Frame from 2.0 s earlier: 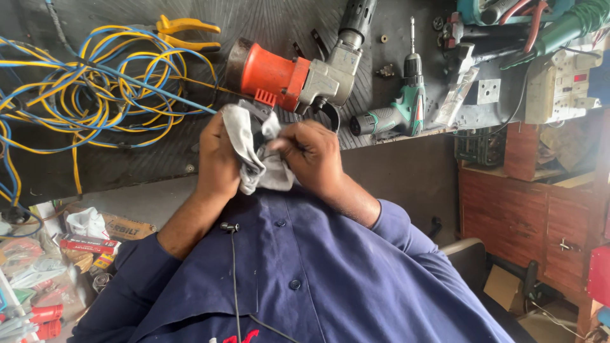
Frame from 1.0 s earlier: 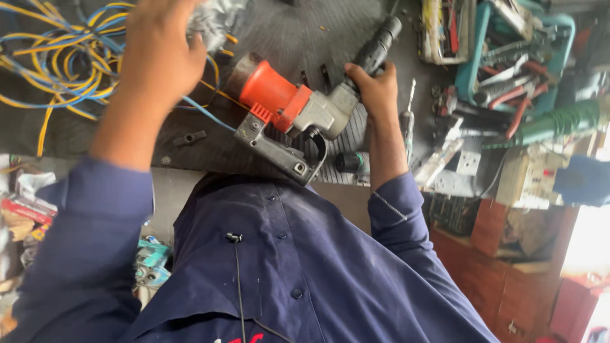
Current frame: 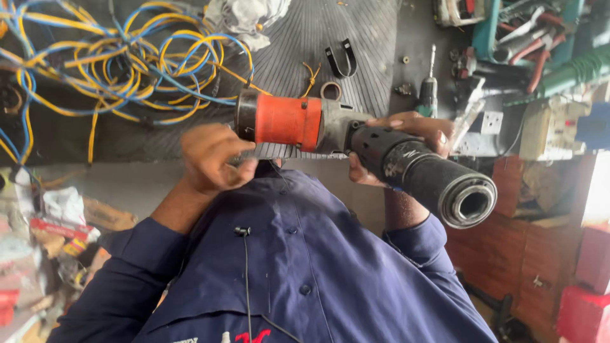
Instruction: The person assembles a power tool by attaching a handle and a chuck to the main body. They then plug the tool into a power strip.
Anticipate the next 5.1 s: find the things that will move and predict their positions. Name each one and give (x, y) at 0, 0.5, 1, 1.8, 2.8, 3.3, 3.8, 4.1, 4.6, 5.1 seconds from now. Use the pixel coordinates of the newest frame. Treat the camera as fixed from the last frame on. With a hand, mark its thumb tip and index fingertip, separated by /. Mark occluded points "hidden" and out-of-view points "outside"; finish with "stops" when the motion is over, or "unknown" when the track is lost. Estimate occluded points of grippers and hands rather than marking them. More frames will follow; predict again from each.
orange and grey rotary hammer: (329, 127) (338, 157) (378, 204) (470, 188) (385, 126) (414, 129) (367, 125) (370, 129) (346, 132) (346, 124)
black U-shaped clamp band: (341, 61) (341, 68) (368, 89) (419, 130) (391, 118) hidden hidden hidden (359, 139) (354, 115)
left hand: (259, 143)/(250, 140) (316, 50)/(313, 49) (434, 118)/(435, 118) (527, 129)/(527, 107) (463, 138)/(465, 67) (477, 154)/(476, 82) (405, 159)/(432, 103) (395, 182)/(432, 87) (373, 154)/(380, 108) (370, 149)/(371, 97)
right hand: (355, 150)/(450, 120) (358, 170)/(407, 143) (469, 216)/(599, 173) (422, 157)/(455, 114) (370, 140)/(379, 100) (376, 141)/(383, 110) (367, 154)/(385, 103) (389, 170)/(401, 111) (352, 148)/(383, 126) (345, 140)/(382, 113)

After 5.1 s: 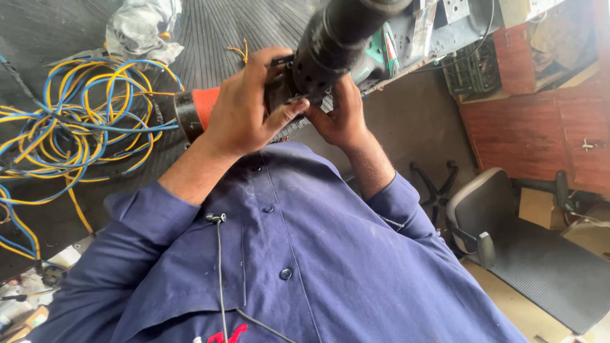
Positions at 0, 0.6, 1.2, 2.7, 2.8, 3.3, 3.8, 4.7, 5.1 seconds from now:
orange and grey rotary hammer: (278, 91) (271, 90) (273, 96) (289, 99) (290, 100) (289, 98) (281, 97) (280, 96) (291, 99)
dirty white rag: (141, 30) (141, 30) (141, 30) (141, 30) (141, 30) (141, 30) (158, 33) (52, 57) (52, 57)
black U-shaped clamp band: (291, 76) (297, 82) (299, 99) (301, 85) (302, 86) (302, 85) (305, 95) (308, 105) (304, 95)
small black clamp bracket: hidden hidden (174, 148) (293, 90) (294, 94) (296, 96) (300, 105) (301, 112) (299, 100)
small metal bolt: hidden hidden hidden hidden hidden hidden hidden (183, 19) (254, 104)
left hand: (308, 105)/(282, 52) (200, 158)/(185, 156) (188, 152)/(169, 149) (304, 98)/(294, 100) (300, 102)/(284, 97) (295, 101)/(269, 77) (154, 47)/(128, 14) (179, 28)/(159, 12) (260, 124)/(253, 93)
right hand: (296, 105)/(314, 61) (303, 117)/(293, 61) (302, 129)/(293, 81) (300, 134)/(289, 66) (299, 137)/(286, 69) (299, 137)/(289, 71) (302, 140)/(290, 80) (300, 141)/(291, 81) (311, 134)/(290, 73)

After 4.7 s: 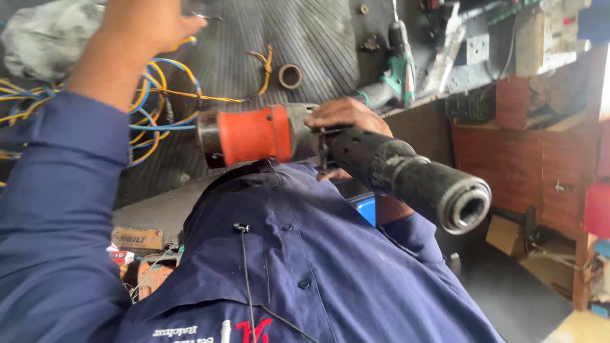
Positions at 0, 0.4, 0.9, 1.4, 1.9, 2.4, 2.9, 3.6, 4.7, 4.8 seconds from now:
orange and grey rotary hammer: (303, 131) (317, 141) (321, 129) (323, 117) (303, 122) (297, 136) (298, 140) (304, 139) (314, 150) (313, 149)
black U-shaped clamp band: (330, 145) (331, 140) (333, 126) (331, 116) (319, 110) (320, 134) (321, 137) (321, 144) (325, 152) (325, 151)
small black clamp bracket: (322, 151) (325, 144) (327, 133) (322, 122) (317, 130) (311, 137) (312, 142) (312, 148) hidden hidden
black side handle grip: hidden hidden hidden hidden hidden hidden outside (258, 165) (272, 164) (276, 167)
small metal bolt: (208, 17) (277, 136) (306, 114) hidden hidden hidden hidden hidden hidden hidden
left hand: (203, 26)/(183, 5) (280, 157)/(277, 123) (306, 128)/(304, 94) (337, 115)/(314, 69) (311, 135)/(278, 60) unknown
right hand: (315, 177)/(318, 119) (330, 177)/(321, 117) (326, 162)/(318, 101) (329, 151)/(325, 87) (319, 156)/(319, 92) (324, 168)/(321, 106) (320, 170)/(318, 110) (316, 175)/(314, 118) (319, 185)/(323, 127) (316, 187)/(321, 129)

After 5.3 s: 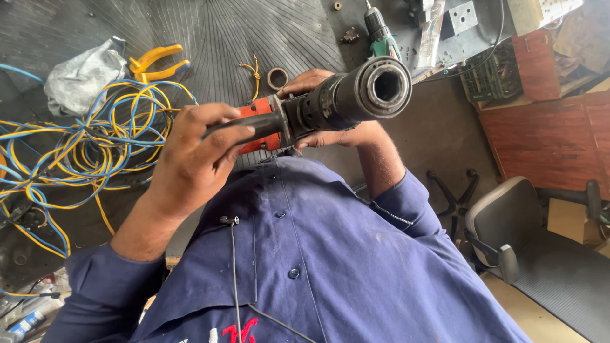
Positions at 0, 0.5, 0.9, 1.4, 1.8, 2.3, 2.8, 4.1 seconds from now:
orange and grey rotary hammer: (284, 119) (284, 116) (279, 123) (280, 118) (285, 113) (283, 112) (284, 116) (297, 98)
black U-shaped clamp band: (295, 114) (292, 115) (290, 114) (287, 113) (291, 109) (290, 107) (291, 112) (298, 63)
black side handle grip: (248, 129) (237, 131) (217, 135) (232, 131) (233, 129) (241, 121) (250, 125) (241, 62)
left hand: (243, 145)/(251, 125) (201, 167)/(187, 122) (201, 157)/(189, 121) (203, 167)/(200, 113) (206, 162)/(203, 120) (210, 138)/(214, 104) (234, 139)/(238, 77) (240, 76)/(233, 64)
right hand: (300, 149)/(286, 92) (296, 147)/(283, 91) (291, 151)/(288, 84) (295, 146)/(288, 85) (296, 142)/(287, 81) (292, 142)/(283, 81) (294, 146)/(285, 87) (289, 82)/(287, 35)

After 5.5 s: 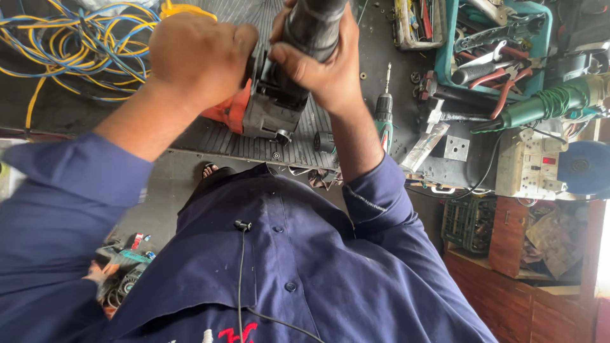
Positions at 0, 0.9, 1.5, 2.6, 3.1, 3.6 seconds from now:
orange and grey rotary hammer: (267, 107) (245, 96) (222, 86) (213, 131) (220, 124) (235, 109)
dirty white rag: hidden hidden outside (270, 102) (264, 91) (264, 91)
black U-shaped clamp band: (278, 88) (254, 91) (251, 97) (223, 170) (231, 165) (244, 143)
black side handle grip: (234, 65) (210, 74) (197, 96) (163, 166) (165, 161) (173, 140)
left hand: (237, 45)/(231, 50) (229, 70)/(227, 61) (105, 7)/outside (266, 96)/(264, 86) unknown
right hand: (274, 54)/(293, 14) (261, 95)/(307, 34) (240, 101)/(290, 80) (209, 181)/(249, 172) (215, 175)/(253, 162) (229, 156)/(264, 139)

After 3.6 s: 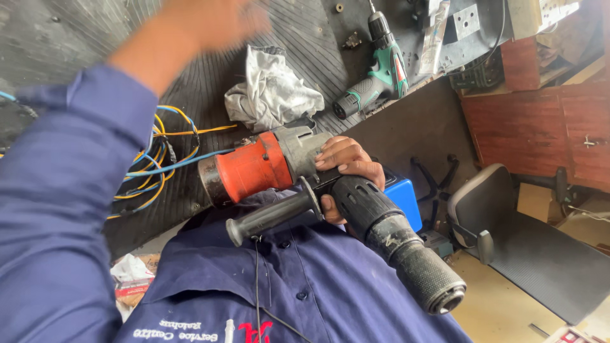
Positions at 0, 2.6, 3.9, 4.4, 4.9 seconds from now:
orange and grey rotary hammer: (297, 154) (295, 159) (285, 104) (290, 107) (282, 102)
dirty white rag: (271, 91) (204, 39) (169, 60) stops
black U-shaped clamp band: (327, 178) (327, 172) hidden (258, 35) (258, 35)
black side handle grip: (274, 215) (277, 207) (217, 63) (211, 64) (211, 64)
black electrical tape roll: hidden hidden (148, 176) (313, 66) hidden
left hand: (266, 60)/(277, 25) (205, 66)/(199, 57) (157, 202)/(122, 162) (287, 155)/(270, 116) (288, 162)/(288, 141)
right hand: (320, 195)/(345, 167) (318, 187)/(342, 158) (269, 41)/(285, 29) (318, 82)/(318, 71) (360, 17)/outside

